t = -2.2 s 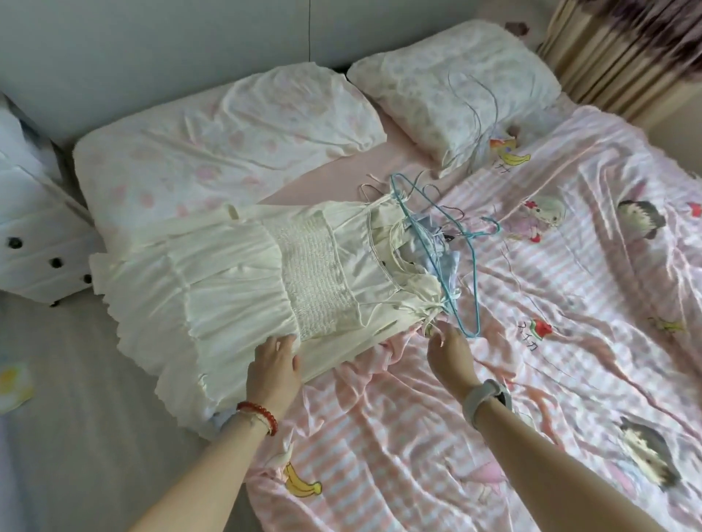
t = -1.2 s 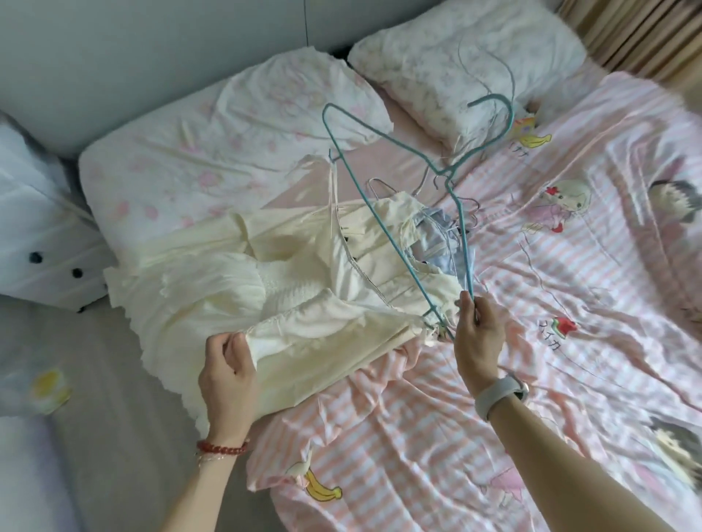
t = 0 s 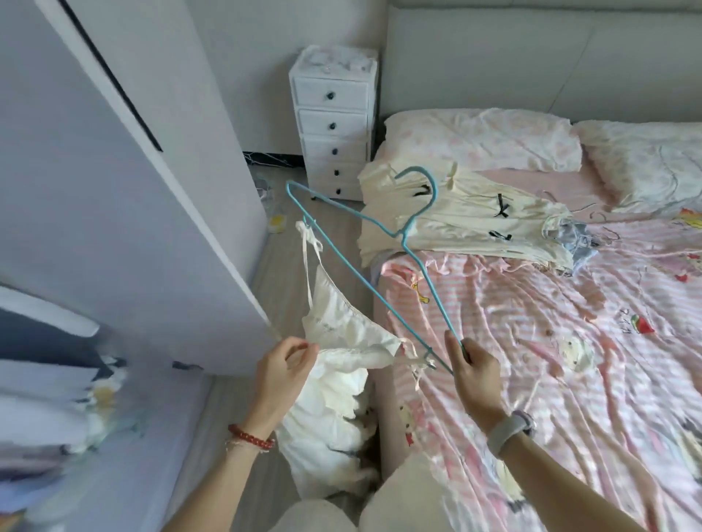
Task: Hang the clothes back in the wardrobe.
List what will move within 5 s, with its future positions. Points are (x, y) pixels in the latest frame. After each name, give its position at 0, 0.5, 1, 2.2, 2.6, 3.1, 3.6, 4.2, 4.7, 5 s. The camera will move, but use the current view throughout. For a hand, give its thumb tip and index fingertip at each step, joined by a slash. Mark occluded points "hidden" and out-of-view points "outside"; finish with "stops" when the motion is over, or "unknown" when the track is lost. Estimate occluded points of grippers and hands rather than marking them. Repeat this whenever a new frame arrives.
white strappy dress on teal hanger: (335, 373) outside outside hidden hidden outside hidden hidden hidden hidden
left hand: (314, 345)/(311, 351) outside outside unknown
right hand: (445, 333)/(469, 364) (388, 503)/outside outside unknown

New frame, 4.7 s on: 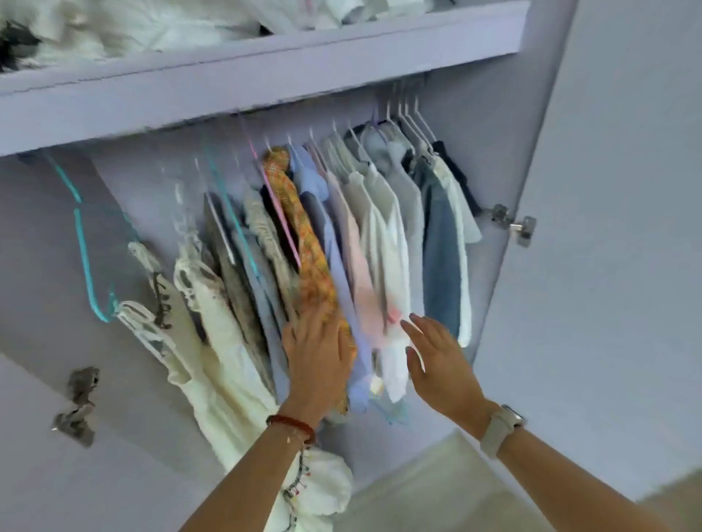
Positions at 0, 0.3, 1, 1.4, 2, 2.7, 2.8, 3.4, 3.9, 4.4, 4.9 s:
left hand: (343, 330)/(339, 312) (646, 473)/(636, 458) outside outside outside outside outside outside outside outside (626, 472)/(610, 481)
right hand: (409, 347)/(401, 331) outside unknown

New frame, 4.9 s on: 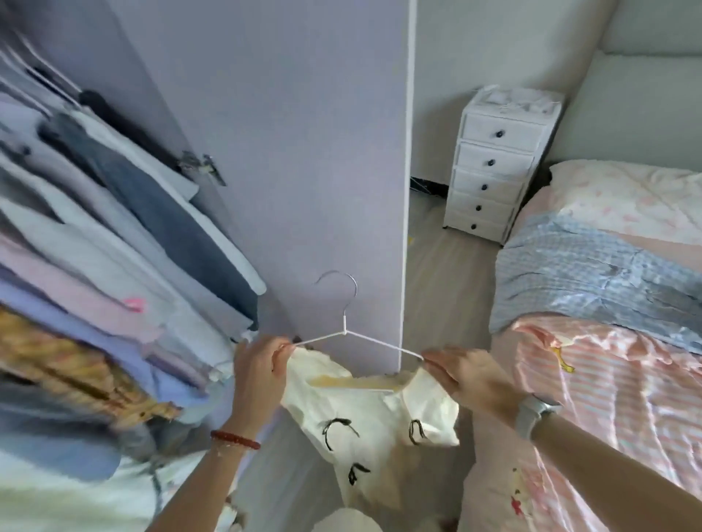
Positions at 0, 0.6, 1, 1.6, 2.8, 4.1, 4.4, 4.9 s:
white strappy dress on teal hanger: (88, 499) (88, 499) outside outside stops
cream dress with black bows on white hanger: (367, 428) (211, 463) (120, 463) (48, 439) (19, 424) outside (16, 521) (16, 521)
left hand: (285, 343)/(292, 352) outside outside outside outside outside outside (248, 379)/(255, 372)
right hand: (422, 357)/(424, 362) (60, 471)/(51, 485) outside outside outside outside outside (324, 360)/(329, 353)

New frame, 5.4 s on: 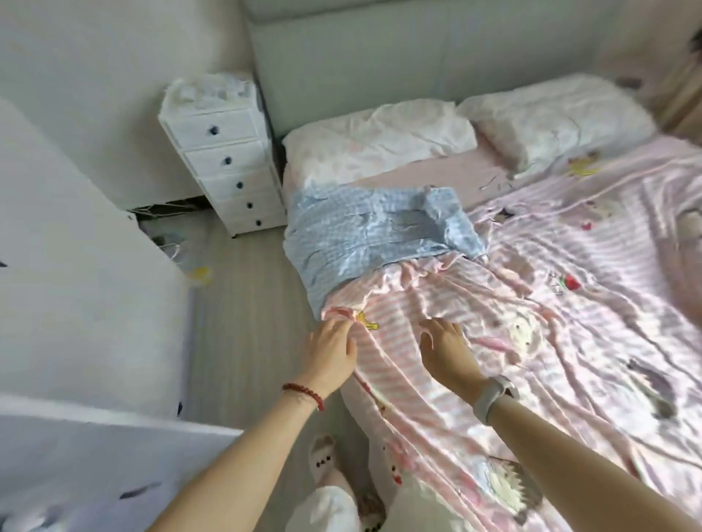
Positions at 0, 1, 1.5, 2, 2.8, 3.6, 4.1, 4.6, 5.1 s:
blue gingham dress on hanger: (373, 230) (373, 230) (377, 234) (389, 233) (397, 231) (358, 235) (257, 415) outside outside
left hand: (350, 334)/(353, 317) (411, 264)/(408, 255) (440, 252)/(433, 252) (445, 251)/(438, 244) (438, 202)/(436, 191) (305, 190)/(296, 216) (72, 470)/(60, 518) unknown
right hand: (426, 334)/(421, 319) (468, 250)/(480, 246) (481, 255)/(486, 245) (504, 242)/(500, 248) (512, 218)/(509, 224) (437, 170)/(424, 168) (226, 367)/(244, 356) outside unknown

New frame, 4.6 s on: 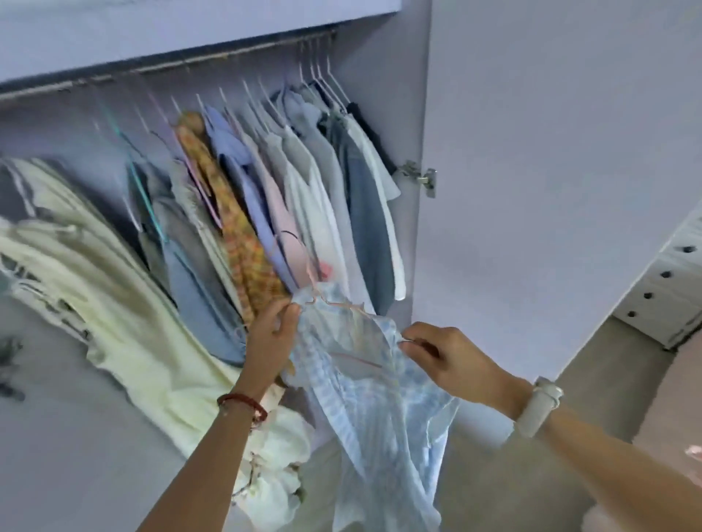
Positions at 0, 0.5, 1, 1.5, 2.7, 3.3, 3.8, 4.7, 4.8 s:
cream dress with black bows on white hanger: (121, 318) (121, 318) (20, 292) (11, 288) (102, 351) stops
blue gingham dress on hanger: (378, 411) (229, 348) (144, 315) (114, 314) (102, 294) (128, 307) (145, 280) (75, 269) (75, 269)
bunch of trousers on hangers: (186, 263) (186, 263) (186, 263) (186, 263) (127, 229) (148, 238) (180, 230) (171, 233) (178, 235)
bunch of plaid and pastel shirts on hangers: (285, 214) (285, 214) (285, 214) (285, 214) (285, 214) (285, 214) (285, 214) (263, 199) (264, 197)
left hand: (301, 302)/(302, 313) (45, 291)/(50, 279) outside outside outside outside (53, 190)/(55, 197) (144, 183)/(123, 181) (166, 181)/(148, 181)
right hand: (400, 339)/(414, 353) (175, 266)/(191, 284) (56, 213)/(52, 226) (40, 189)/(39, 201) (109, 204)/(117, 166) (163, 205)/(151, 162) (189, 198)/(180, 160) (187, 189)/(194, 172) (193, 188)/(204, 174)

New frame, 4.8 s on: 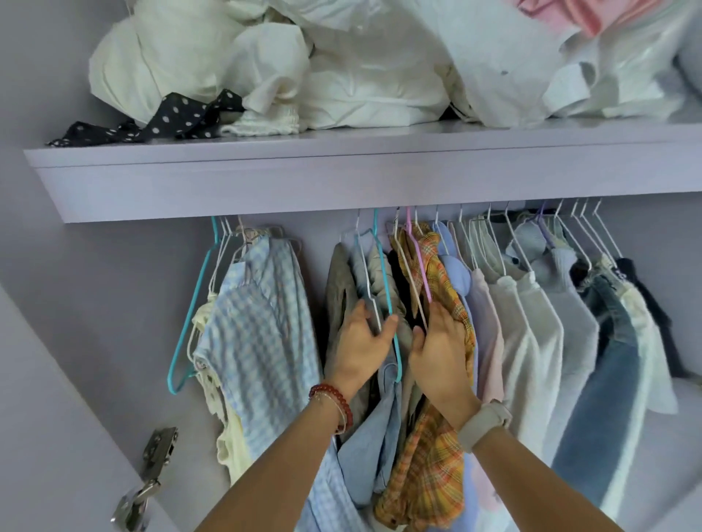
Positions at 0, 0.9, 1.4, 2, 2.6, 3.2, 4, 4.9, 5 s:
bunch of trousers on hangers: (371, 362) (357, 364) (352, 363) (330, 337) stops
bunch of plaid and pastel shirts on hangers: (488, 356) (477, 360) (477, 360) (491, 363) (493, 360) (502, 361) (499, 359) (519, 414) (519, 414)
bunch of denim, white and dark tops on hangers: (612, 378) (612, 378) (612, 378) (612, 378) (612, 378) (593, 365) (586, 357) (639, 422) (639, 422)
left hand: (392, 312)/(369, 298) (352, 315)/(355, 298) (357, 317)/(341, 303) (443, 300)/(421, 271) (460, 300)/(447, 280) (518, 290)/(472, 259) (531, 300)/(493, 278) (671, 395)/(624, 344) outside
right hand: (418, 329)/(430, 309) (375, 332)/(376, 304) (412, 341)/(398, 315) (564, 324)/(575, 304) (544, 319)/(530, 299) (596, 301)/(606, 281) (622, 282)/(632, 275) outside outside

